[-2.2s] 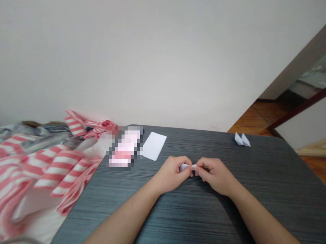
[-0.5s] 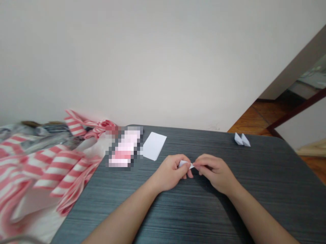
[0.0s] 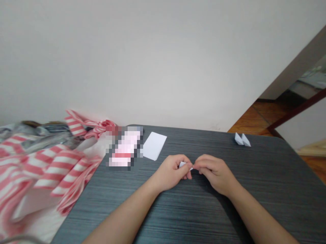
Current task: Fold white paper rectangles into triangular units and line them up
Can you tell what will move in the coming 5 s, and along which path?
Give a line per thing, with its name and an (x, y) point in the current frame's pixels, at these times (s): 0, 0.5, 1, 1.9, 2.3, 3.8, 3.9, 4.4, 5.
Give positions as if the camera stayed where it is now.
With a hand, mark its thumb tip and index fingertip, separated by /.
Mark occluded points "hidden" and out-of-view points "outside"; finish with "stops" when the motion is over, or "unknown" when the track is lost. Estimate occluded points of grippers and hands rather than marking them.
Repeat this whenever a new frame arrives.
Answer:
small folded white paper: (185, 165) (187, 166) (186, 166) (185, 167) (186, 167) (193, 167) (193, 167) (194, 167) (195, 170)
left hand: (192, 165)/(192, 172) (192, 167)/(192, 173) (193, 167)/(194, 174) (193, 168)/(194, 174) (193, 168)/(193, 175) (192, 164)/(192, 169) (193, 165)/(192, 167) (193, 166)/(193, 163) (194, 170)/(195, 168)
right hand: (199, 166)/(193, 172) (197, 166)/(196, 175) (196, 169)/(198, 176) (195, 169)/(197, 177) (195, 169)/(197, 178) (201, 164)/(203, 172) (201, 163)/(204, 172) (199, 164)/(202, 174) (196, 165)/(195, 170)

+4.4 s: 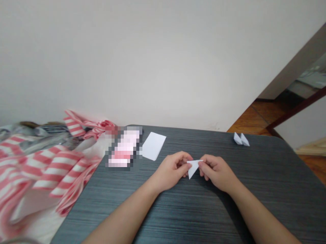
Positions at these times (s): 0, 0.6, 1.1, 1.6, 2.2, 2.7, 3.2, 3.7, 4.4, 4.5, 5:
left hand: (192, 166)/(193, 163) (193, 169)/(195, 168) (194, 167)/(193, 168) (195, 169)/(197, 168) (196, 168)/(194, 164) (194, 170)/(193, 164) (194, 170)/(194, 164) (192, 162)/(191, 154) (192, 165)/(191, 155) (193, 165)/(191, 157) (193, 167)/(191, 168)
right hand: (199, 163)/(201, 173) (196, 165)/(195, 169) (195, 168)/(195, 169) (195, 167)/(196, 169) (197, 166)/(196, 163) (196, 168)/(193, 160) (197, 167)/(193, 160) (199, 163)/(193, 159) (195, 167)/(192, 155) (194, 167)/(192, 160) (193, 169)/(195, 176)

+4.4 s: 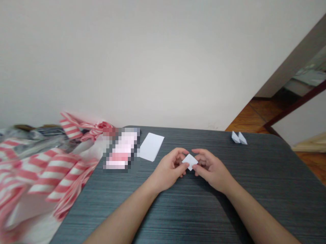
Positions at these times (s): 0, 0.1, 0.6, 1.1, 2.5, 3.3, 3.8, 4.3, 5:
small folded white paper: (190, 161) (190, 161) (191, 163) (190, 165) (190, 165) (192, 168) (191, 164) (191, 168) (189, 169)
left hand: (191, 165)/(189, 155) (191, 165)/(189, 157) (191, 167)/(190, 167) (190, 164)/(189, 170) (191, 168)/(189, 177) (191, 171)/(188, 180) (191, 168)/(188, 176) (192, 163)/(193, 168) (189, 161)/(189, 171)
right hand: (193, 167)/(191, 154) (193, 167)/(191, 160) (192, 168)/(194, 175) (190, 170)/(194, 178) (195, 164)/(195, 169) (195, 163)/(194, 166) (196, 163)/(199, 171) (194, 165)/(198, 174) (195, 166)/(199, 175)

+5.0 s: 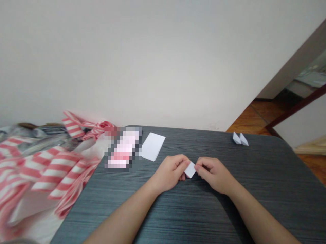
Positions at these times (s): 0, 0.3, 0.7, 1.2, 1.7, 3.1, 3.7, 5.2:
left hand: (190, 162)/(190, 172) (191, 162)/(192, 169) (190, 161)/(191, 171) (190, 160)/(192, 166) (189, 160)/(192, 166) (192, 167)/(195, 169) (192, 166)/(194, 170) (191, 163)/(192, 169)
right hand: (196, 167)/(200, 176) (198, 163)/(202, 172) (198, 163)/(200, 171) (198, 164)/(201, 173) (196, 167)/(193, 161) (196, 163)/(196, 166) (196, 164)/(195, 163) (196, 165)/(199, 175)

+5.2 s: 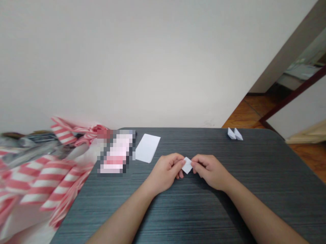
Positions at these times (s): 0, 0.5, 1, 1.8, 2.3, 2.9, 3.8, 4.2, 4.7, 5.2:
left hand: (187, 161)/(188, 167) (187, 162)/(188, 168) (188, 164)/(190, 168) (188, 165)/(187, 177) (185, 159)/(187, 170) stops

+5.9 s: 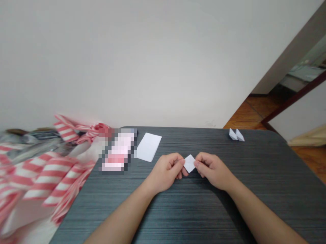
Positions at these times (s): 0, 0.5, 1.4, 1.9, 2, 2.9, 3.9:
small folded white paper: (190, 163) (189, 165) (189, 167) (190, 163) (190, 162) (188, 170) (190, 166)

